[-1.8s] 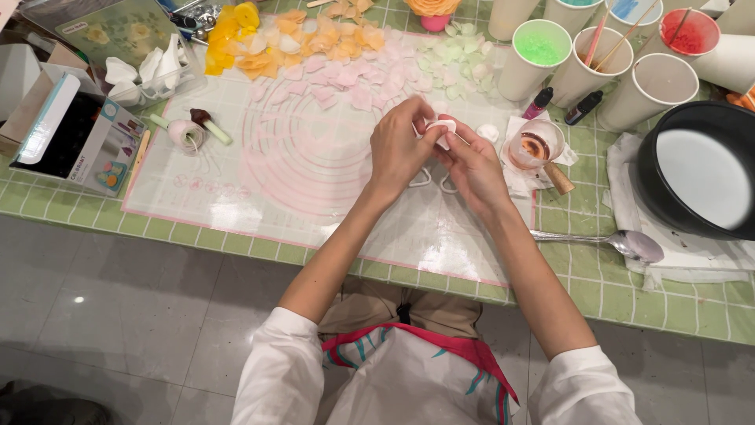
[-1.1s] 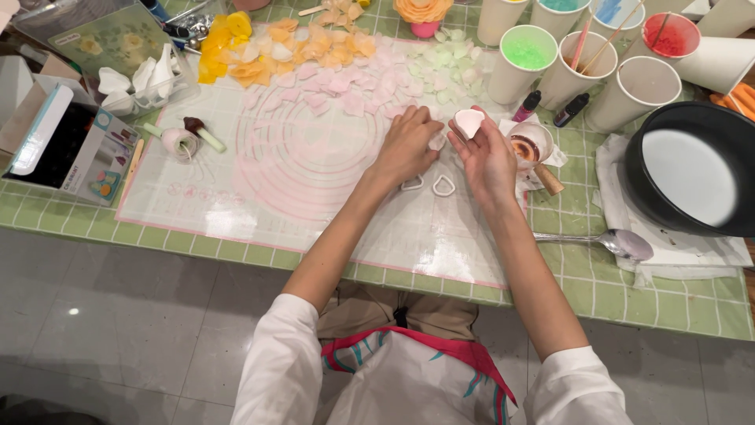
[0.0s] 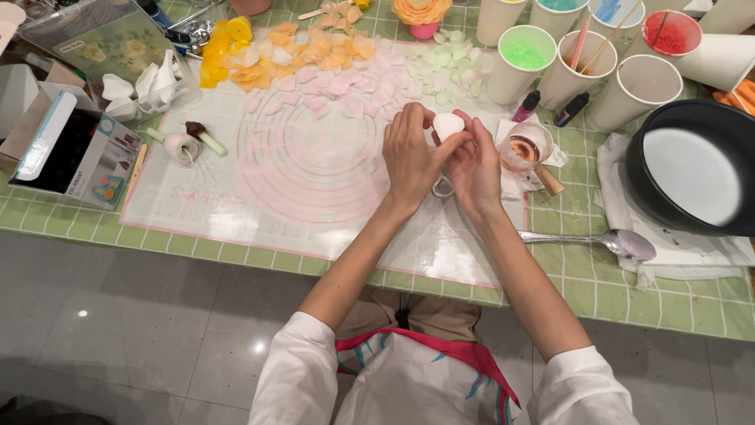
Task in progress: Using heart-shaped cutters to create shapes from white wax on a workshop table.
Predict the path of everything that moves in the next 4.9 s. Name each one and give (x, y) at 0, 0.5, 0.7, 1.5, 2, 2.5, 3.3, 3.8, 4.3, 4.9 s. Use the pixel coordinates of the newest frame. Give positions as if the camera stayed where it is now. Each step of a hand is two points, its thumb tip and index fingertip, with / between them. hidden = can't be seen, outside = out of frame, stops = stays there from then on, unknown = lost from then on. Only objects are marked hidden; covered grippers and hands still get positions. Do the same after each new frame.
white petal mold, concave half: (449, 135) (452, 133) (444, 132) (437, 149) (442, 145) (442, 148) (439, 135) (458, 127) (458, 136) (453, 140)
white petal mold, convex half: (447, 124) (455, 120) (445, 122) (436, 143) (442, 138) (441, 141) (435, 129) (428, 150) (437, 170) (437, 170)
left hand: (467, 134)/(431, 123) (445, 141)/(437, 115) (435, 143)/(434, 120) (434, 150)/(431, 144) (437, 148)/(436, 139) (440, 155)/(440, 138) (435, 144)/(433, 116) (433, 160)/(426, 142) (448, 136)/(459, 115) (441, 137)/(446, 124)
right hand: (481, 122)/(455, 111) (467, 134)/(464, 108) (454, 138)/(453, 109) (444, 151)/(441, 145) (450, 145)/(447, 139) (449, 146)/(446, 141) (450, 138)/(446, 126) (478, 127)/(461, 108) (471, 133)/(460, 126) (465, 137)/(457, 132)

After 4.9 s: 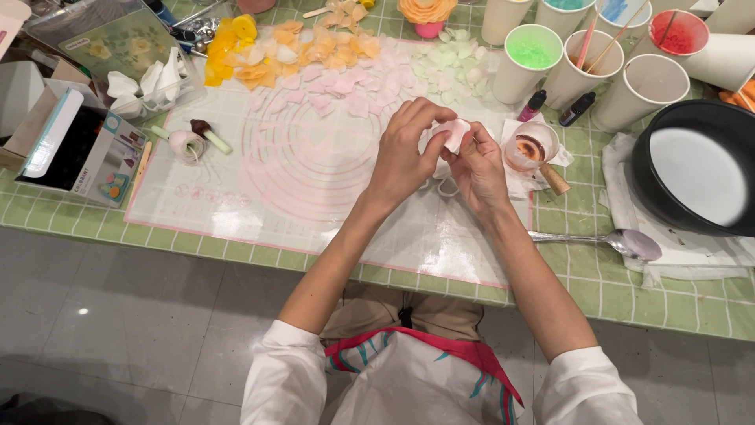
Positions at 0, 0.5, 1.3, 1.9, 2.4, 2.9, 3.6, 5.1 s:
white petal mold, concave half: (457, 137) (453, 139) (471, 130) (481, 131) (479, 130) (476, 132) stops
white heart-shaped cutter: (418, 181) (418, 181) (418, 181) (418, 181) (415, 180) (299, 143) (309, 152) (312, 154)
pale pink wax petal: (453, 132) (450, 136) (289, 97) hidden hidden hidden hidden hidden
left hand: (444, 134)/(450, 120) (436, 135)/(445, 110) (286, 104)/(282, 87) (344, 108)/(351, 98) (407, 187)/(421, 175) (306, 154)/(301, 134) (309, 162)/(310, 146) (312, 153)/(303, 139)
right hand: (469, 134)/(460, 128) (468, 137)/(457, 122) (492, 124)/(469, 109) (503, 126)/(480, 108) (500, 125)/(477, 108) (497, 127)/(473, 111) stops

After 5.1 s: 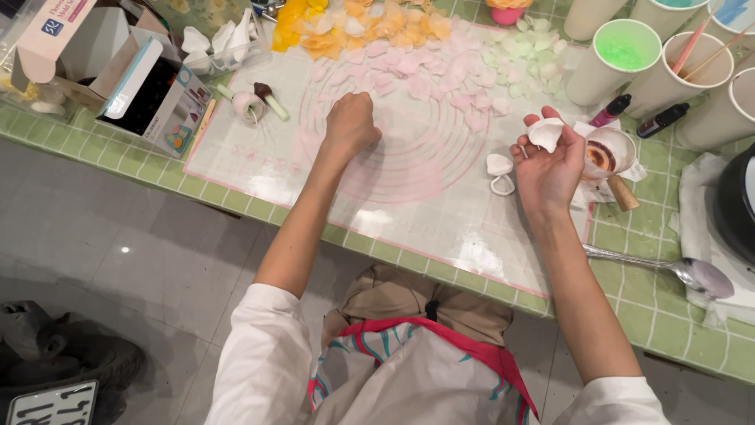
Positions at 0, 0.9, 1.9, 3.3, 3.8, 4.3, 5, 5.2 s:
white petal mold, concave half: (545, 133) (544, 131) (542, 130) (519, 149) (523, 149) (523, 148) (516, 149) (515, 150)
white heart-shaped cutter: (373, 133) (368, 130) (367, 129) (474, 120) (487, 125) (480, 126) (480, 130) (479, 133)
left hand: (371, 132)/(364, 117) (361, 143)/(363, 130) (359, 140)/(368, 120) (482, 127)/(481, 121) (493, 131)/(492, 120) (486, 126)/(483, 125) (478, 130)/(478, 123) (479, 134)/(480, 128)
right hand: (569, 128)/(545, 110) (568, 128)/(544, 108) (566, 126)/(543, 106) (498, 139)/(502, 114) (501, 138)/(498, 130) (505, 135)/(501, 127) (491, 143)/(491, 124) (487, 148)/(489, 129)

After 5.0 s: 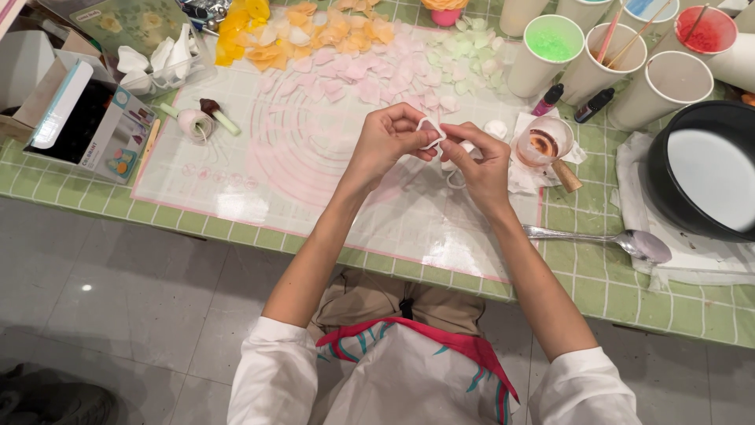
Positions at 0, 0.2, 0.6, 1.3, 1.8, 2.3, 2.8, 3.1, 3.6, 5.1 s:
white petal mold, concave half: (467, 148) (466, 149) (469, 150) (472, 148) (468, 143) (464, 128) (455, 129) (456, 129) (458, 130) (481, 118)
white heart-shaped cutter: (431, 133) (430, 136) (430, 137) (420, 144) (427, 169) stops
pale pink wax petal: (431, 135) (430, 137) (440, 138) (464, 114) (447, 117) (460, 125) (455, 126) (456, 126) (458, 126) (482, 114)
left hand: (429, 133)/(429, 126) (430, 136)/(431, 131) (429, 132)/(433, 128) (415, 131)/(415, 128) (441, 118)/(439, 122) (452, 126)/(455, 127) (449, 122)/(441, 125) (450, 121)/(439, 124) (454, 128)/(443, 126) (447, 156)/(449, 138)
right hand: (443, 144)/(441, 126) (440, 149)/(440, 131) (445, 143)/(441, 139) (474, 123)/(465, 122) (491, 116)/(458, 112) (477, 124)/(466, 100) (474, 123)/(454, 106) (474, 122)/(454, 106) (476, 122)/(455, 107) (499, 115)/(487, 98)

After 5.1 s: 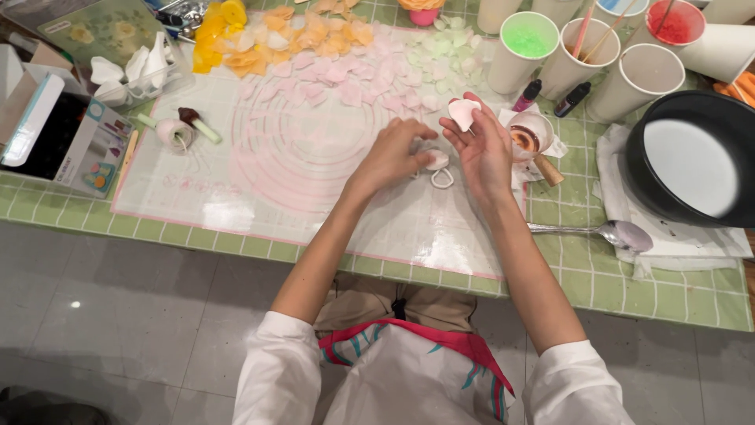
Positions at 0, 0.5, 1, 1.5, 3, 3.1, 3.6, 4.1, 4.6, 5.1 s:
white petal mold, concave half: (462, 114) (462, 114) (462, 119) (453, 117) (457, 137) (457, 138) (447, 119) (441, 126) (463, 113) (460, 122)
white petal mold, convex half: (436, 158) (431, 101) (457, 112) (455, 107) (455, 130) (456, 131) (441, 112) (438, 118) (432, 157) (437, 163)
left hand: (431, 154)/(432, 136) (441, 117)/(425, 73) (458, 138)/(464, 83) (446, 125)/(449, 105) (446, 129)/(450, 129) (446, 130)/(447, 131) (424, 109)/(434, 119) (449, 133)/(444, 106) (440, 153)/(434, 129) (442, 127)/(445, 107)
right hand: (479, 112)/(467, 94) (487, 110)/(467, 95) (467, 117)/(460, 95) (458, 124)/(460, 96) (465, 131)/(466, 133) (465, 133)/(465, 133) (452, 123)/(455, 93) (453, 127)/(446, 103) (478, 118)/(458, 96) (465, 127)/(457, 117)

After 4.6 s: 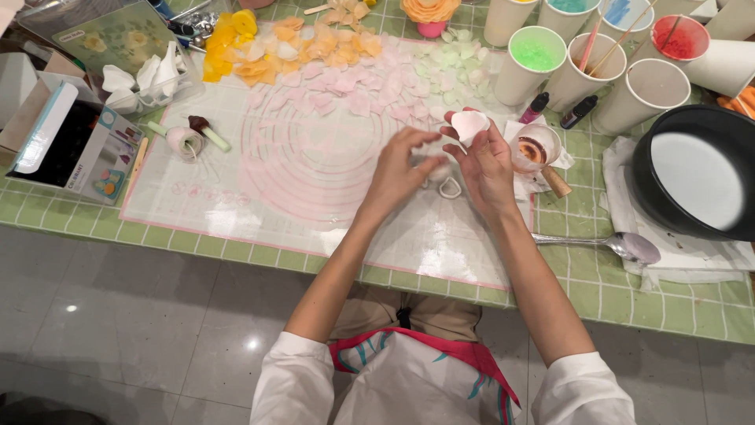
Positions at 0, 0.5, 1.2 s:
white petal mold, concave half: (470, 128) (466, 135) (455, 143)
pale pink wax petal: (470, 123) (461, 133) (448, 142)
left hand: (446, 165)/(440, 142) (449, 140)/(452, 121) (445, 155)/(436, 141)
right hand: (484, 132)/(465, 110) (471, 141)/(463, 130) (451, 150)/(450, 136)

